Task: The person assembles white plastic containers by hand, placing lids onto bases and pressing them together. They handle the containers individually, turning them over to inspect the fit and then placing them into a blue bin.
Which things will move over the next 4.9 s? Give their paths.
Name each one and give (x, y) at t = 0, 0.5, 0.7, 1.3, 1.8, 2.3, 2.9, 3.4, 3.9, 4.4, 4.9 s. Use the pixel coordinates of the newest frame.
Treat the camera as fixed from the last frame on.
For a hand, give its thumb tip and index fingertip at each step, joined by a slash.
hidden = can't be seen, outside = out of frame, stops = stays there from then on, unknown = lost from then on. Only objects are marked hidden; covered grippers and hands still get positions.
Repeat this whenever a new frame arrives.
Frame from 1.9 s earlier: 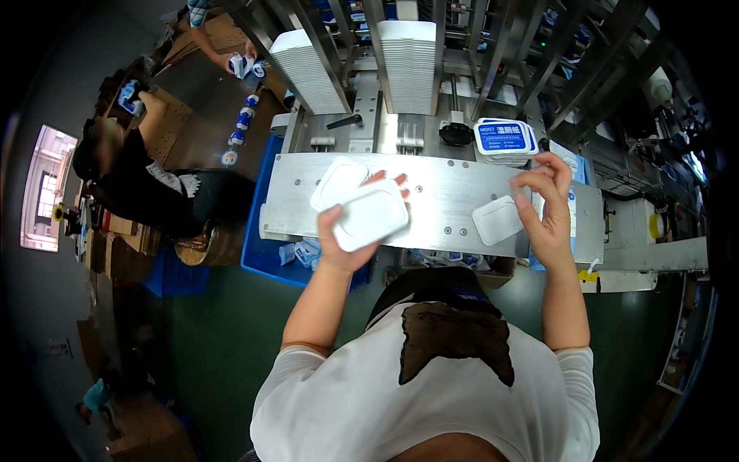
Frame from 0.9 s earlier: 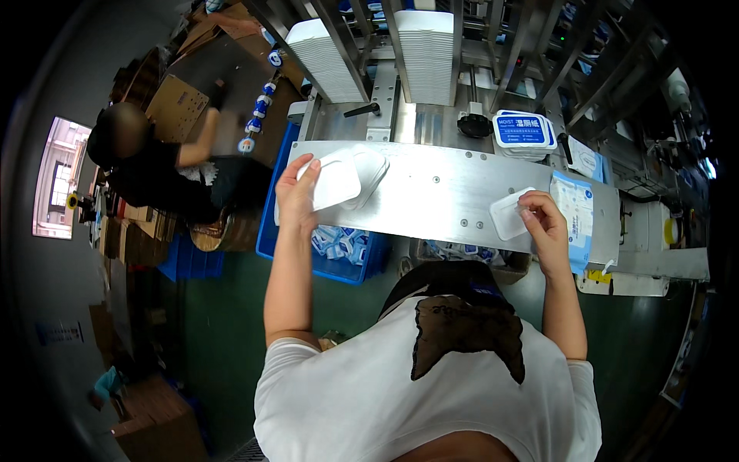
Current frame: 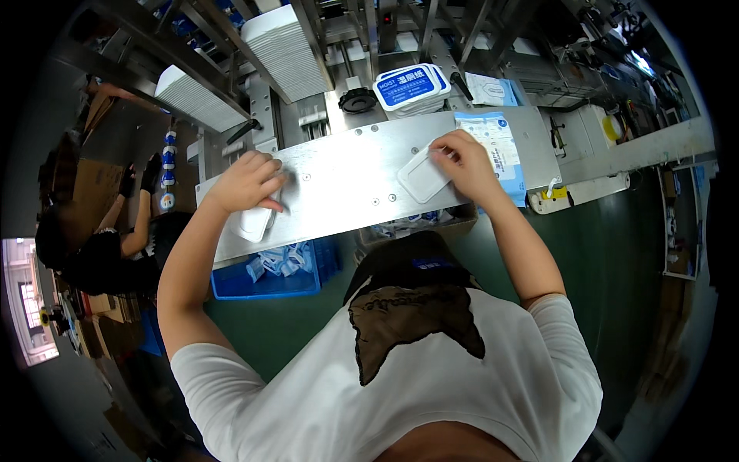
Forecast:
white plastic lid: (425, 174) (435, 167) (434, 167) (397, 170) (429, 177) (414, 170) (424, 182) (404, 190) (423, 210) (425, 210) (391, 173)
left hand: (281, 207)/(280, 178) (422, 192)/(412, 144) (427, 196)/(416, 142) (404, 196)/(373, 148) (392, 178)/(383, 163) (382, 173)/(372, 157) (407, 191)/(390, 148) (398, 195)/(382, 142) (437, 227)/(426, 163) (447, 249)/(421, 155) (411, 195)/(365, 134)
right hand: (437, 154)/(436, 149) (463, 150)/(449, 131) (484, 167)/(464, 140) (459, 168)/(436, 135) (441, 147)/(444, 115) (415, 206)/(431, 160) (426, 188)/(419, 181) (431, 182)/(404, 175) (420, 201)/(417, 197) (429, 193)/(430, 193) (548, 213)/(553, 208)

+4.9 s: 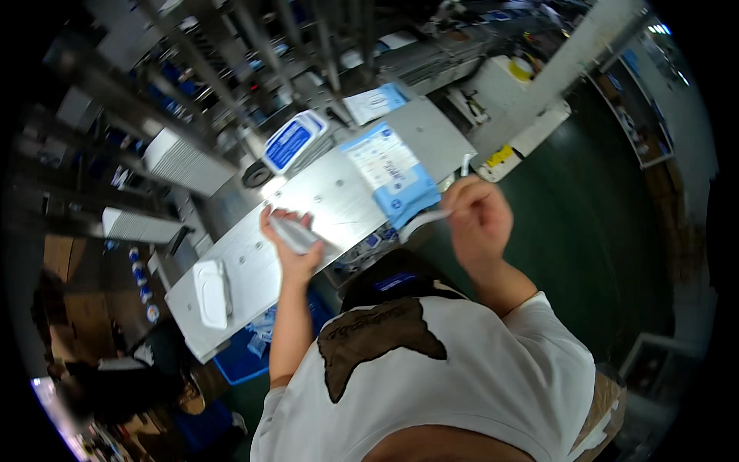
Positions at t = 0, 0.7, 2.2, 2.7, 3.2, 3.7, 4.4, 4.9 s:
white plastic lid: (293, 234) (166, 282) (304, 265) (296, 269) (302, 264) (294, 273) (286, 267) (276, 268)
thin white peeled strip: (420, 221) (472, 164) (453, 164) stops
left hand: (323, 243)/(270, 204) (139, 309)/(150, 256) (232, 270)/(315, 206) (235, 273)/(311, 213) (249, 268)/(321, 211) (231, 274)/(293, 218) (231, 284)/(300, 207) (225, 306)/(277, 201)
right hand: (446, 205)/(451, 197) (468, 157)/(474, 149) (340, 223)/(327, 220) (317, 239)/(306, 231) (326, 228)/(311, 223) (287, 261)/(268, 255) (319, 220)/(311, 215) (320, 245)/(314, 236)

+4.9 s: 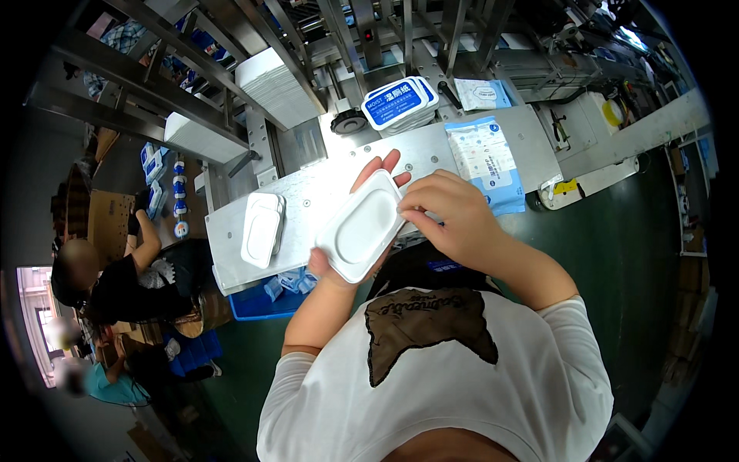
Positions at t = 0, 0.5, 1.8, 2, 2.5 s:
white plastic lid: (363, 226) (390, 241) (363, 242) (368, 241) (364, 227)
left hand: (303, 253)/(378, 156) (367, 221)/(400, 167) (324, 212)/(371, 191) (330, 213)/(377, 193) (325, 213)/(379, 177)
right hand: (412, 216)/(410, 206) (428, 200)/(417, 191) (438, 191)/(433, 183) (409, 232)/(402, 230) (402, 229)/(397, 221)

